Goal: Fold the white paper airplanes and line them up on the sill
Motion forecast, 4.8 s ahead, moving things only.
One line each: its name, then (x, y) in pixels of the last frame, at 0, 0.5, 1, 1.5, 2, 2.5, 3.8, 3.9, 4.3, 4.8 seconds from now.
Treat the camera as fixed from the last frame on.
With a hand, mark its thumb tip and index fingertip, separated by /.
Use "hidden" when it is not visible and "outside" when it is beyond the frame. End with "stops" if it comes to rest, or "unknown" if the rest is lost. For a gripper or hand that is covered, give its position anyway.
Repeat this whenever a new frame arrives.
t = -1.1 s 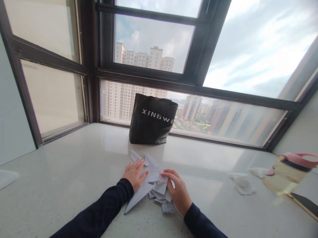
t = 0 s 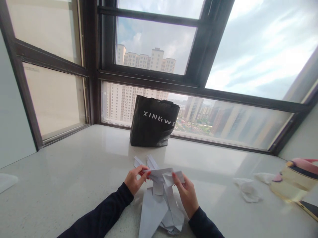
pile of white folded paper airplanes: (159, 195) (158, 196) (157, 196) (157, 193) (155, 193) (159, 188) (158, 199) (158, 200) (159, 200) (160, 201)
left hand: (150, 173)/(150, 171) (147, 181)/(150, 173) (151, 182)/(152, 180) (143, 172)/(145, 163) (145, 174)/(147, 168) (149, 177)/(150, 164) (145, 173)/(147, 166) (146, 175)/(148, 166) (146, 175)/(149, 167) (144, 175)/(149, 171)
right hand: (173, 176)/(172, 182) (174, 172)/(175, 163) (161, 184)/(158, 175) (167, 173)/(166, 175) (167, 237)/(154, 187) (167, 183)/(168, 168) (166, 186)/(168, 171) (166, 186)/(167, 173) (171, 179)/(170, 181) (171, 179)/(169, 173)

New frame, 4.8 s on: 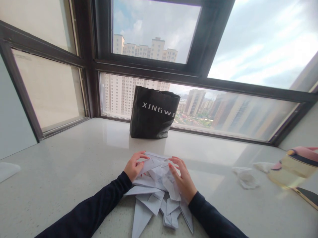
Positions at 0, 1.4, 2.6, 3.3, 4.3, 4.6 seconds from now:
left hand: (143, 163)/(148, 160) (147, 174)/(153, 169) (144, 169)/(148, 161) (146, 168)/(148, 159) (144, 161)/(145, 154) (141, 159)/(144, 154)
right hand: (170, 167)/(168, 162) (168, 165)/(164, 172) (170, 165)/(167, 165) (168, 169)/(167, 161) stops

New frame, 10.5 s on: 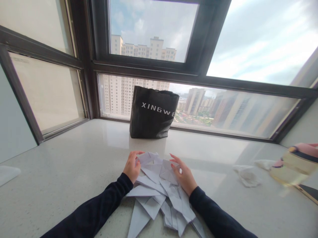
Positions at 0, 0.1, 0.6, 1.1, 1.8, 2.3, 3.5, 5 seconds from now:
right hand: (174, 166)/(170, 155) (174, 166)/(170, 156) (174, 166)/(172, 158) (173, 166)/(172, 158) (174, 166)/(173, 158) (179, 161)/(177, 155) (175, 162)/(172, 156) (174, 163)/(171, 159)

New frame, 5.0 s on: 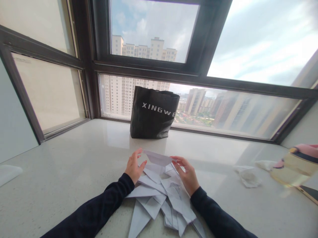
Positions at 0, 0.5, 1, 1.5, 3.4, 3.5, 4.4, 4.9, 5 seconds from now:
pile of white folded paper airplanes: (159, 190) (159, 191) (160, 191) (160, 191) (170, 190) (172, 190) (166, 189) (164, 190) (162, 188)
left hand: (144, 162)/(142, 151) (146, 160)/(145, 155) (140, 156)/(140, 150) (143, 159)/(142, 153) (154, 202)/(163, 180) (153, 195)/(164, 180) (153, 209)/(157, 172) (161, 221)/(156, 173) (165, 215)/(156, 170)
right hand: (174, 163)/(172, 159) (174, 164)/(170, 159) (173, 166)/(174, 158) (177, 163)/(177, 155) (178, 189)/(168, 163) (181, 179)/(173, 160) (192, 208)/(177, 171) (180, 214)/(164, 167) (177, 203)/(165, 160)

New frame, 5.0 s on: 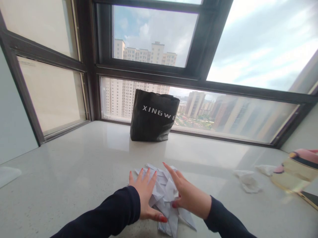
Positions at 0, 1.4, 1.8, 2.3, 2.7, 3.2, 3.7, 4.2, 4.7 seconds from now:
pile of white folded paper airplanes: (162, 192) (138, 170) (136, 170) (126, 168) (124, 167) (119, 166) (118, 165) (115, 165) (109, 166)
left hand: (165, 220)/(157, 173) (162, 201)/(163, 186) (163, 194)/(164, 181) (158, 185)/(161, 174) (155, 181)/(156, 171) (152, 178)/(153, 168) (153, 175)/(149, 165) (153, 176)/(150, 165) (147, 170)/(141, 161)
right hand: (177, 208)/(165, 164) (172, 181)/(160, 171) (172, 178)/(164, 168) (172, 180)/(163, 169) stops

